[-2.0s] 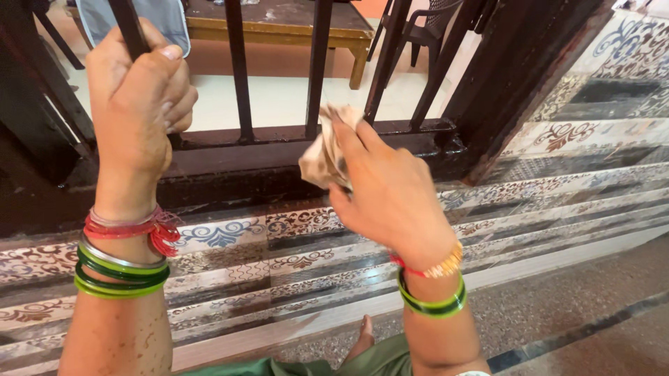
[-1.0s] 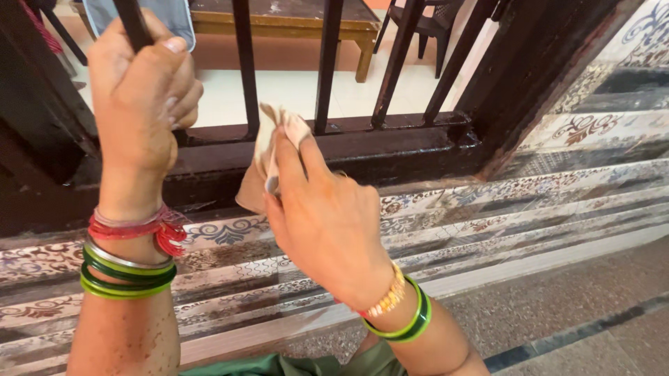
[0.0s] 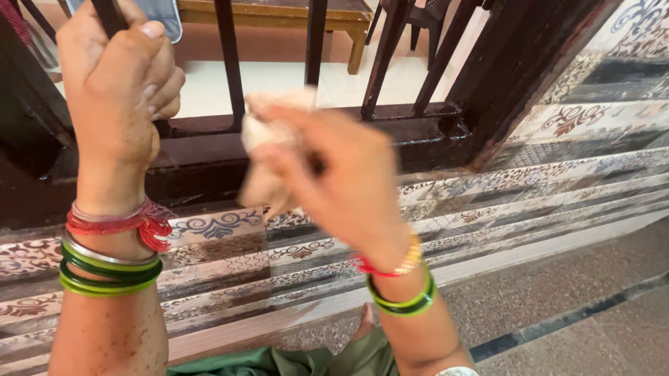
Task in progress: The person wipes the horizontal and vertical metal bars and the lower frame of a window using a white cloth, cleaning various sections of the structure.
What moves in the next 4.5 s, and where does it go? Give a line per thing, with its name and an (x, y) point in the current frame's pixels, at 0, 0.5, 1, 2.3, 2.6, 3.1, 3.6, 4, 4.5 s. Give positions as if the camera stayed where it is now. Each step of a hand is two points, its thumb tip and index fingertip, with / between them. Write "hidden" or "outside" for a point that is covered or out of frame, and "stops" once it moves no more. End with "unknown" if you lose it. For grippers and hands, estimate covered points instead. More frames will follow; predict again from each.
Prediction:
white cloth: (272, 148) (432, 116) (447, 117) (443, 94) (395, 104) (399, 125) (348, 118) (345, 85) (342, 63)
right hand: (277, 149)/(276, 115) (403, 138)/(432, 114) (421, 157)/(433, 108) (418, 162)/(426, 100) (375, 167)/(380, 102) (382, 176)/(382, 111) (343, 203)/(345, 100) (340, 150)/(384, 41) (365, 117)/(366, 42)

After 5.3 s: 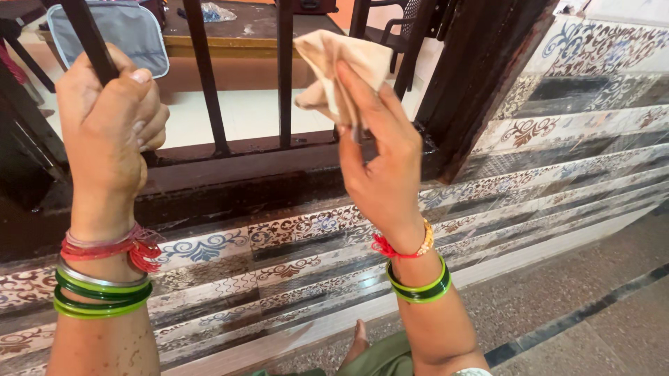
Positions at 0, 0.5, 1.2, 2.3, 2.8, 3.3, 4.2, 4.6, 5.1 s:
white cloth: (340, 75) (315, 123) (310, 137) (251, 156) (235, 156) (234, 153) (166, 142) (175, 149) (169, 155)
left hand: (140, 73)/(128, 92) (135, 70)/(126, 95) (136, 72)/(125, 93) (139, 73)/(126, 91) (144, 76)/(134, 90) (142, 71)/(132, 97) (160, 229)/(144, 194) (174, 234)/(150, 196) (174, 237)/(149, 197)
right hand: (350, 125)/(344, 68) (335, 170)/(314, 114) (331, 179)/(303, 136) (279, 177)/(240, 130) (260, 175)/(231, 136) (251, 175)/(229, 138) (178, 161)/(162, 124) (183, 173)/(169, 132) (190, 177)/(171, 135)

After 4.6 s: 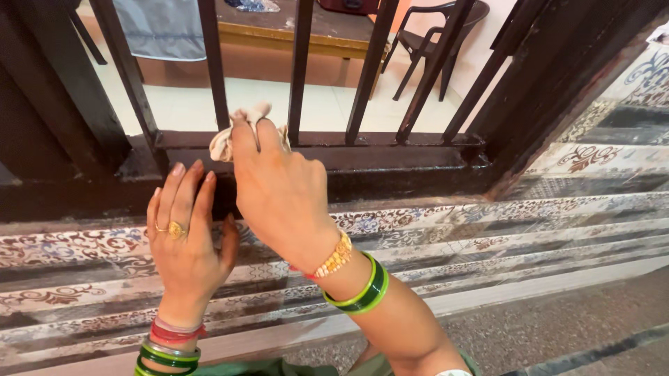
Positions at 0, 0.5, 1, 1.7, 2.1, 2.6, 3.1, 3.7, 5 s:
white cloth: (245, 134) (237, 139) (172, 129) (300, 177) (337, 173) (374, 169) (283, 171) (288, 165) (444, 143)
left hand: (224, 216)/(209, 176) (225, 219)/(210, 177) (243, 226)/(211, 188) (219, 218)/(207, 178) (250, 152)/(237, 113) (261, 158)/(233, 137) (263, 160)/(232, 140) (267, 173)/(231, 135) (258, 167)/(235, 134)
right hand: (248, 158)/(241, 116) (252, 163)/(243, 120) (161, 163)/(160, 116) (294, 191)/(304, 151) (188, 195)/(193, 164) (368, 168)/(381, 160) (281, 178)/(297, 173) (279, 186)/(296, 155) (448, 150)/(446, 140)

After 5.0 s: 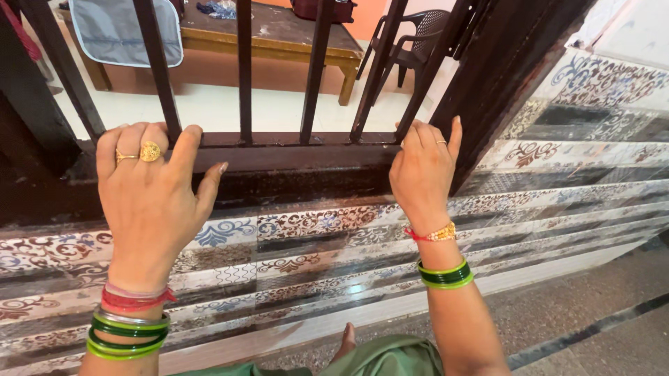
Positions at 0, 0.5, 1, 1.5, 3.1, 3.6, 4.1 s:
white cloth: (403, 138) (387, 136) (367, 135) (366, 136) (364, 96) (380, 58) (398, 13)
right hand: (407, 145)/(405, 135) (407, 137)/(410, 117) (379, 149)/(365, 135) (377, 161)/(363, 128) (359, 117)/(354, 98) unknown

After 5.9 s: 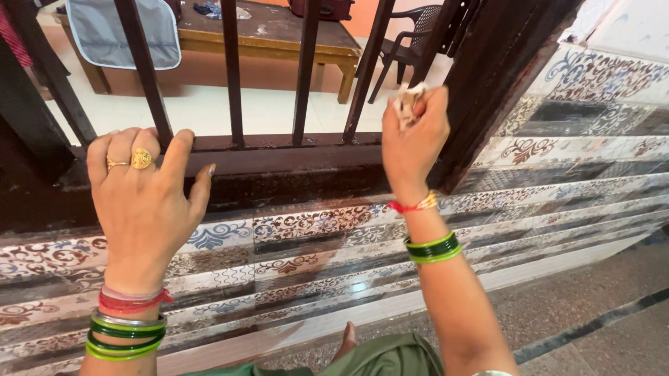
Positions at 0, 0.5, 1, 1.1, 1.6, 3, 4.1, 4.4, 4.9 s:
white cloth: (410, 104) (415, 65) (422, 17) (429, 20) (398, 104) (415, 163) (405, 147) (407, 148) (412, 157)

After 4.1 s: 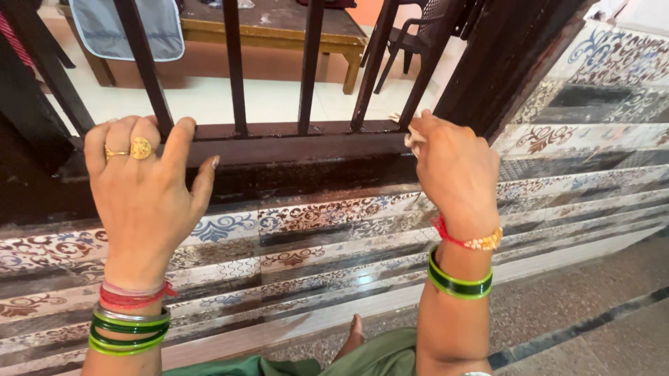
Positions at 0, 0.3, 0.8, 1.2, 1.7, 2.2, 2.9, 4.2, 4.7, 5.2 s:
white cloth: (414, 136) (416, 137) (421, 146) (383, 132) (376, 151) (326, 137) (320, 140) (232, 172) (328, 167) hidden
left hand: (214, 157)/(187, 124) (216, 156)/(189, 127) (214, 158)/(190, 126) (217, 155)/(190, 129) (218, 156)/(192, 128) (216, 158)/(189, 122) (215, 159)/(186, 122) (216, 159)/(193, 124) (234, 164)/(189, 123) (239, 173)/(189, 123)
right hand: (423, 139)/(413, 121) (430, 144)/(416, 128) (440, 156)/(421, 122) (405, 154)/(381, 116) (407, 163)/(381, 130) (345, 171)/(323, 121) (342, 164)/(319, 116) (255, 184)/(245, 141) (316, 180)/(337, 147) (137, 213)/(142, 175)

